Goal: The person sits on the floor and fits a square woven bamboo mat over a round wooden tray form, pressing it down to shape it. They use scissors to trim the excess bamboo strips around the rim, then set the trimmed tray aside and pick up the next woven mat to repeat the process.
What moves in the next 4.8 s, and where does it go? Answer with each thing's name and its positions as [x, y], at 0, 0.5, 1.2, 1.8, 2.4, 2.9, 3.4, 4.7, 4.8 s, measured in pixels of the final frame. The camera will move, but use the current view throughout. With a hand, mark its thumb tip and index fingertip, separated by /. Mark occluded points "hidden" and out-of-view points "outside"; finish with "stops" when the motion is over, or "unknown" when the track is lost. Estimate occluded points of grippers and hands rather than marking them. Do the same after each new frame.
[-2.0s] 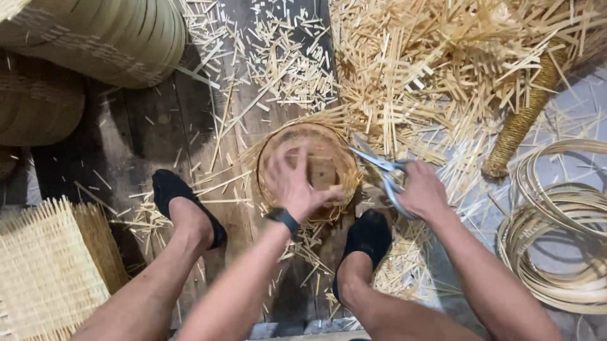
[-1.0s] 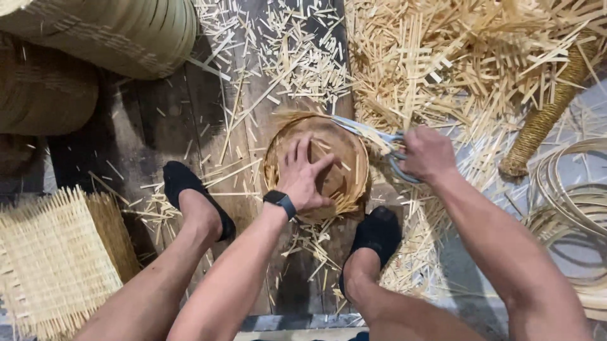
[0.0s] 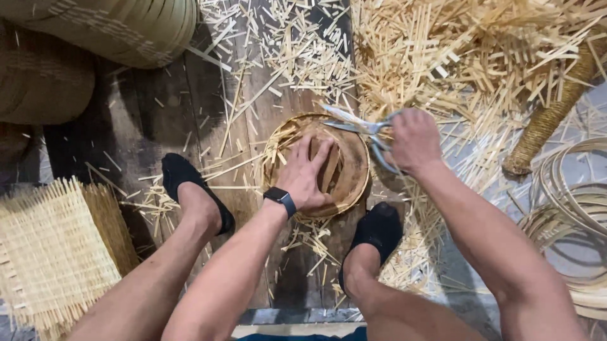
grey-handled scissors: [375, 131] [373, 130] [375, 135] [367, 129] [379, 139] [367, 135] [369, 141] [450, 132] [441, 131]
round woven bamboo tray: [316, 165] [315, 165] [316, 166] [311, 166] [313, 170] [313, 173] [310, 177] [321, 181] [323, 182]
round wooden tray form: [318, 166] [317, 167] [318, 168] [312, 168] [314, 171] [314, 174] [311, 178] [321, 183] [322, 184]
left hand: [330, 199]/[329, 136] [329, 188]/[320, 134] [317, 192]/[327, 142] [336, 190]/[328, 154] [342, 179]/[283, 149] [326, 195]/[311, 140] [311, 210]/[330, 149] [329, 129]/[320, 127] [334, 130]/[326, 128]
right hand: [386, 138]/[401, 126] [393, 142]/[403, 128] [376, 151]/[403, 130] [382, 140]/[400, 130] [389, 143]/[405, 126] [377, 144]/[389, 124] [378, 147]/[394, 138] [425, 90]/[434, 85] [377, 138]/[392, 132]

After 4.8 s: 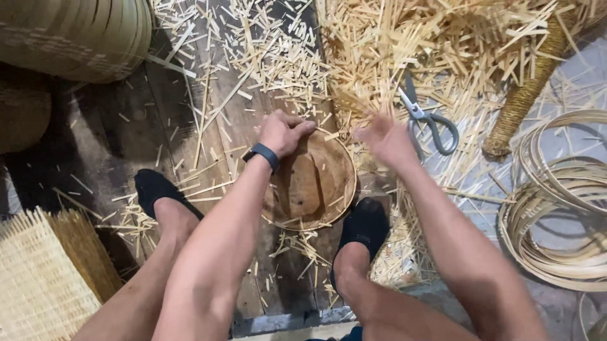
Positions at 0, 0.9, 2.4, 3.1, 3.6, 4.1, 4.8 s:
round woven bamboo tray: [305, 178] [302, 173] [304, 125] [223, 123] [276, 135] [288, 131] outside
round wooden tray form: [305, 180] [301, 176] [312, 150] [344, 166] [292, 173] [295, 168] [281, 159]
left hand: [312, 124]/[305, 122] [261, 158]/[256, 156] [287, 183]/[274, 151] [131, 122]/[168, 121] [246, 186]/[250, 183] [268, 210]/[281, 181] outside
right hand: [357, 129]/[372, 122] [348, 174]/[350, 179] [312, 156]/[340, 129] [382, 162]/[356, 153] [342, 181]/[335, 171] [341, 192]/[341, 181] [334, 195]/[332, 189]

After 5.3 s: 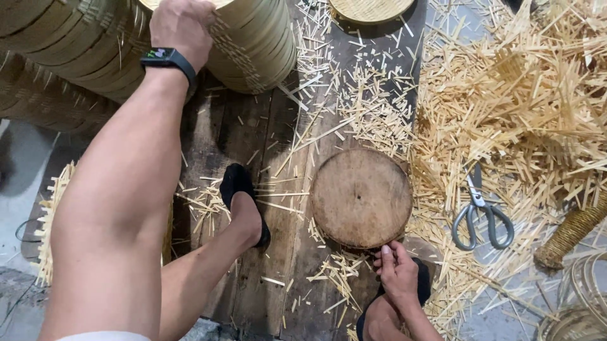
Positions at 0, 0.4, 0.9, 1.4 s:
square woven bamboo mat: [90, 227] [90, 227] [98, 223] [373, 204]
left hand: [193, 19]/[203, 19] [198, 34]/[206, 31] [147, 206]/[136, 203] [354, 256]/[372, 235]
right hand: [384, 249]/[382, 243] [384, 247]/[383, 242] [388, 244]/[385, 243] [446, 215]/[426, 212]

